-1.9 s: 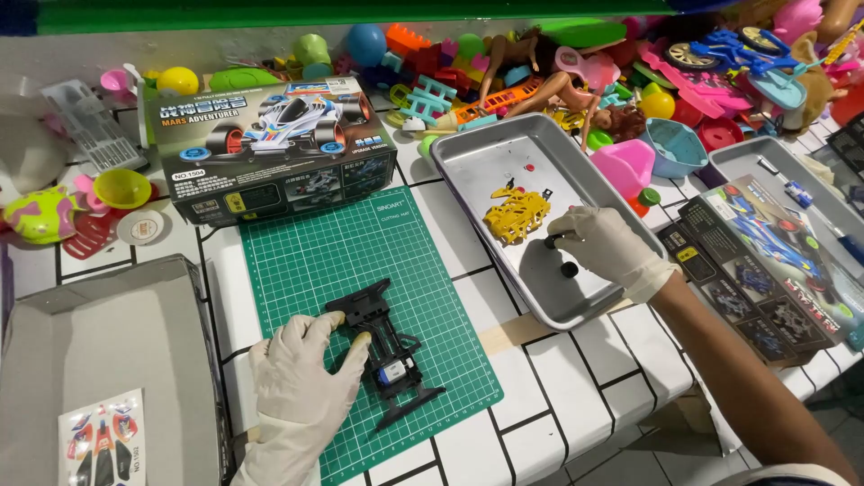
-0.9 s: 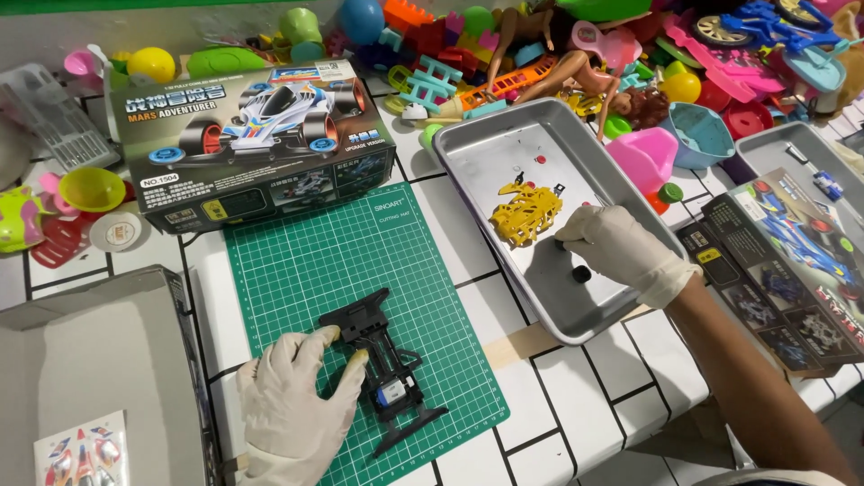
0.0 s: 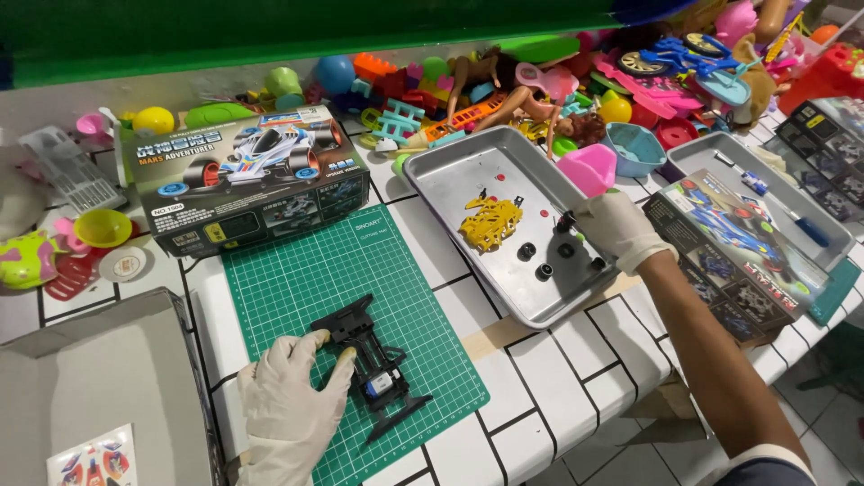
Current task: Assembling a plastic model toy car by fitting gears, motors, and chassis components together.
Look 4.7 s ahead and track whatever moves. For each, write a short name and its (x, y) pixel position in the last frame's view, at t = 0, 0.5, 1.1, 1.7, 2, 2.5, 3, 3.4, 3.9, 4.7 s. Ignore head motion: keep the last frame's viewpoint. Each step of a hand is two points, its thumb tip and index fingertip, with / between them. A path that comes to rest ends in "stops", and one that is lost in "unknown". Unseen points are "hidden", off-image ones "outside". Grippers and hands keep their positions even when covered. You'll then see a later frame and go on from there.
black toy wheel: hidden hidden hidden (372, 327) (367, 355) (367, 365) (355, 359) (358, 349) (363, 357) (366, 344)
thin metal axle: hidden hidden hidden (366, 311) (369, 322) (374, 340) (378, 358) (372, 359) (378, 361) hidden
left hand: (349, 354)/(327, 340) (350, 352)/(326, 338) (374, 361)/(350, 341) (383, 355)/(360, 330) (380, 369)/(361, 354) (378, 373)/(365, 348) (370, 373)/(343, 341) (365, 366)/(347, 335) (373, 373)/(351, 349) (367, 361)/(349, 326)
right hand: (584, 216)/(581, 228) (582, 204)/(588, 211) (537, 230)/(535, 228) (380, 325)/(372, 324) (387, 350)/(381, 331) (394, 358)/(385, 328) (397, 354)/(382, 354) (389, 366)/(373, 340) (393, 365)/(381, 350) (394, 346)/(377, 336)

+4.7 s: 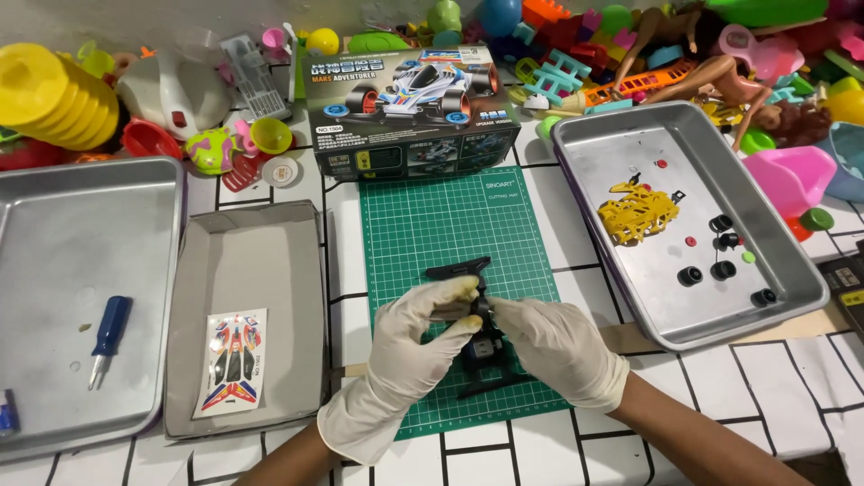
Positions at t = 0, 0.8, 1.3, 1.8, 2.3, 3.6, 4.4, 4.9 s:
black toy car chassis with motor: (477, 331) (480, 315) (462, 297) stops
black toy wheel: (481, 305) (544, 292) hidden hidden hidden (496, 335) stops
thin metal axle: hidden hidden (501, 348) (502, 335) (491, 328) (488, 319) stops
left hand: (480, 323)/(473, 283) (483, 328)/(474, 293) (490, 329)/(444, 280) (486, 324)/(438, 281) (492, 332)/(438, 281) (492, 338)/(436, 279) (494, 350)/(440, 283) (478, 338)/(443, 282)
right hand: (505, 314)/(494, 300) (553, 293)/(543, 271) (524, 371)/(502, 366) (526, 368)/(507, 359) (514, 358)/(493, 350) (621, 280)/(600, 281) (755, 249)/(784, 257) (531, 253)/(520, 248)

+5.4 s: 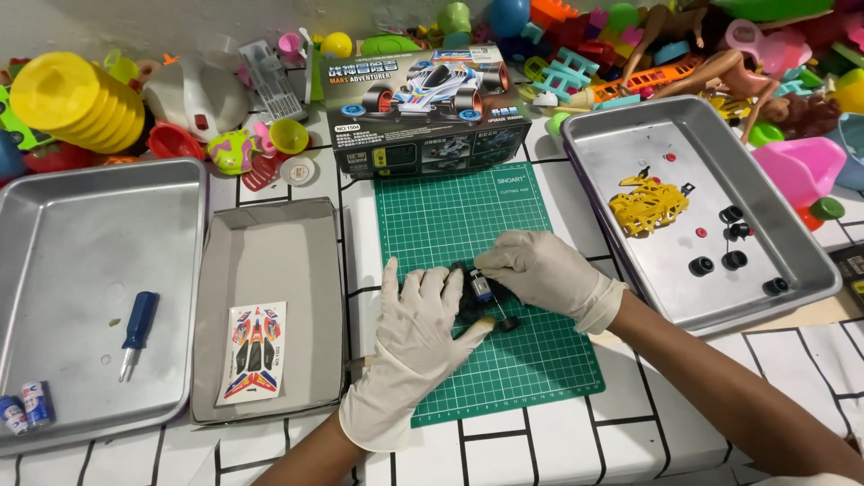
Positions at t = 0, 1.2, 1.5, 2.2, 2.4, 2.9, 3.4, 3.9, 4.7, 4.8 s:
black toy car chassis with motor: (470, 292) (467, 297) (471, 298) (483, 287) (488, 287) (485, 288) (502, 295) (529, 303) (510, 312) (509, 313)
black toy wheel: (508, 324) (512, 320) (512, 316) (527, 302) (533, 299) (530, 302) (528, 305) (529, 320) (522, 338) (521, 341)
thin metal axle: (499, 309) (500, 303) (502, 300) (513, 291) (519, 291) (519, 292) hidden hidden hidden hidden
left hand: (491, 324)/(456, 272) (483, 269)/(487, 266) (487, 263)/(492, 262) (495, 294)/(483, 268) (506, 329)/(480, 259) (507, 323)/(483, 262) (530, 330)/(503, 266) (524, 296)/(539, 276) (539, 350)/(507, 270) (529, 347)/(509, 271)
right hand: (485, 265)/(477, 263) (514, 328)/(509, 310) (519, 318)/(513, 302) (531, 308)/(529, 290) (536, 307)/(536, 287) (528, 309)/(543, 296) (524, 311)/(543, 294) (517, 326)/(531, 257) (527, 353)/(539, 264) (526, 349)/(540, 265)

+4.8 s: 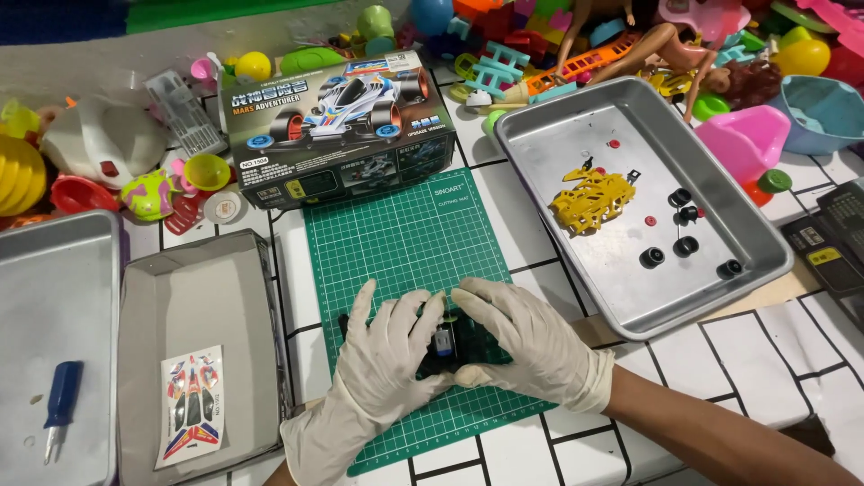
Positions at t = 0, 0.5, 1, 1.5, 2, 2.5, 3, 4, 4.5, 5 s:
black toy car chassis with motor: (439, 343) (436, 346) (446, 360) (444, 360) (444, 359) (446, 360) (446, 358) (444, 358) (441, 332) (449, 338)
small green gear: (448, 316) (449, 336) (449, 336) (449, 336) (449, 336) (449, 336) (449, 336) (449, 336) (453, 313) (457, 318)
black toy wheel: (651, 257) (651, 255) (595, 224) (458, 321) (457, 319) (460, 315) (458, 316) (460, 318) (459, 299) (461, 304)
left hand: (472, 371)/(437, 296) (469, 381)/(436, 305) (474, 395)/(450, 309) (473, 401)/(437, 324) (471, 401)/(441, 314) (471, 400)/(442, 317) (471, 400)/(442, 317) (476, 398)/(440, 319) (466, 390)/(430, 289) (465, 363)/(430, 297)
right hand: (454, 385)/(458, 293) (647, 242)/(663, 252) (581, 237)/(586, 209) (466, 324)/(455, 314) (467, 327)/(460, 314) (470, 325)/(464, 306) (469, 323)/(459, 308) (473, 328)/(458, 310) (462, 344)/(454, 286) (464, 365)/(457, 281)

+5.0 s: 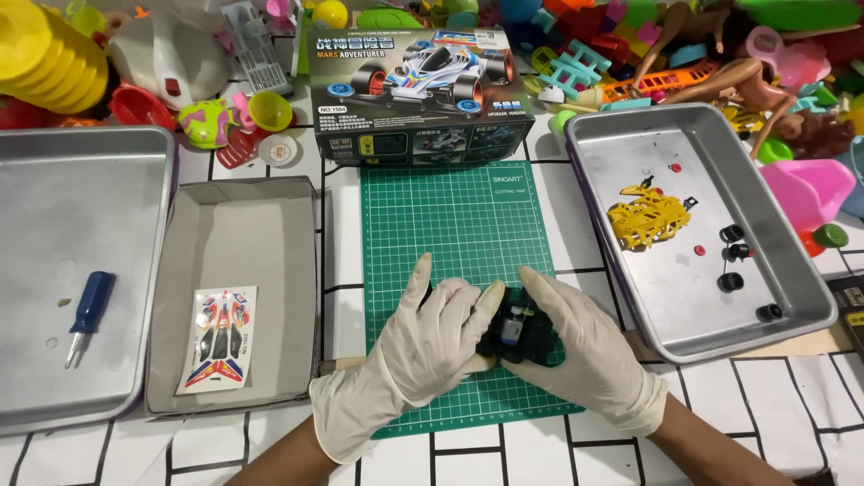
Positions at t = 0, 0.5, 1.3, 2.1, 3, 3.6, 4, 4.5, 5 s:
black toy car chassis with motor: (502, 328) (510, 333) (509, 334) (512, 335) (488, 310) (486, 311) (490, 317) stops
black toy wheel: (510, 354) (519, 360) (519, 361) (521, 363) (505, 336) stops
small green gear: (519, 310) (524, 316) (523, 316) (525, 317) (501, 293) stops
black toy wheel: (520, 297) (529, 305) (525, 305) (528, 306) (502, 283) stops
black toy wheel: (732, 234) (732, 234) (732, 234) (732, 234) (732, 234) (732, 234) (732, 234) (745, 234) (756, 260)
left hand: (509, 355)/(498, 283) (523, 352)/(505, 290) (515, 359)/(504, 290) (522, 355)/(506, 290) (493, 357)/(474, 273) (500, 362)/(471, 281) (516, 369)/(470, 283) (504, 357)/(466, 289) (505, 348)/(468, 294)
right hand: (507, 358)/(526, 273) (509, 345)/(530, 277) (511, 350)/(524, 286) (513, 351)/(526, 289) (507, 365)/(540, 271) (628, 268)/(634, 227) (734, 293)/(744, 258) (740, 242)/(726, 234) (766, 312)/(755, 286)

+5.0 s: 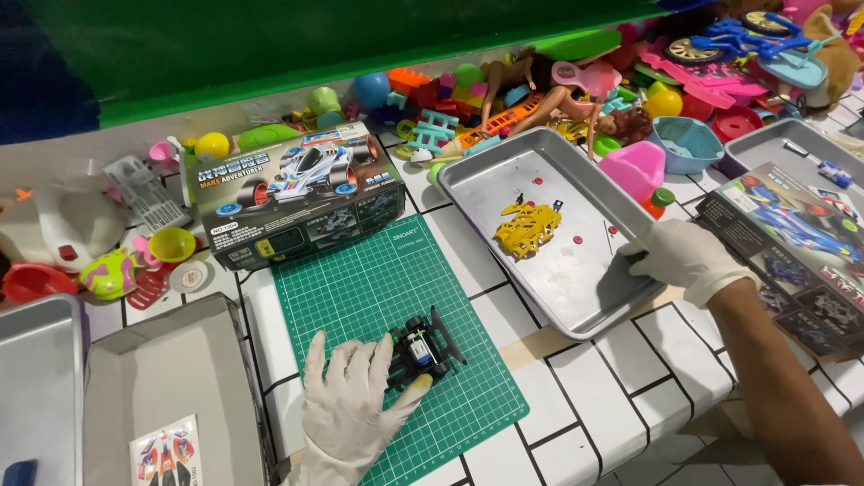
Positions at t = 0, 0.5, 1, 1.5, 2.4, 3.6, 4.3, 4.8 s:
black toy car chassis with motor: (410, 354) (409, 354) (383, 307) (371, 300) stops
black toy wheel: (439, 369) (439, 369) (416, 327) (394, 328) stops
small green gear: (417, 332) (417, 332) (405, 295) stops
black toy wheel: (416, 323) (416, 323) (408, 286) stops
black toy wheel: (613, 230) (629, 248) (460, 332) (453, 352) (461, 352) hidden (470, 360) (467, 367)
black toy wheel: (637, 258) hidden hidden hidden (392, 359) (402, 369) (392, 365) (391, 365)
left hand: (430, 378)/(384, 342) (431, 376)/(387, 341) (390, 333)/(358, 293) (426, 376)/(418, 344) (407, 353)/(392, 342) (417, 368)/(402, 357) (406, 366)/(398, 346) (415, 361)/(394, 344)
right hand: (636, 268)/(623, 250) (628, 258)/(614, 241) (447, 341)/(424, 313) (449, 366)/(432, 344) (454, 359)/(440, 343) (456, 377)/(441, 359) (460, 362)/(442, 349) (453, 378)/(445, 357)

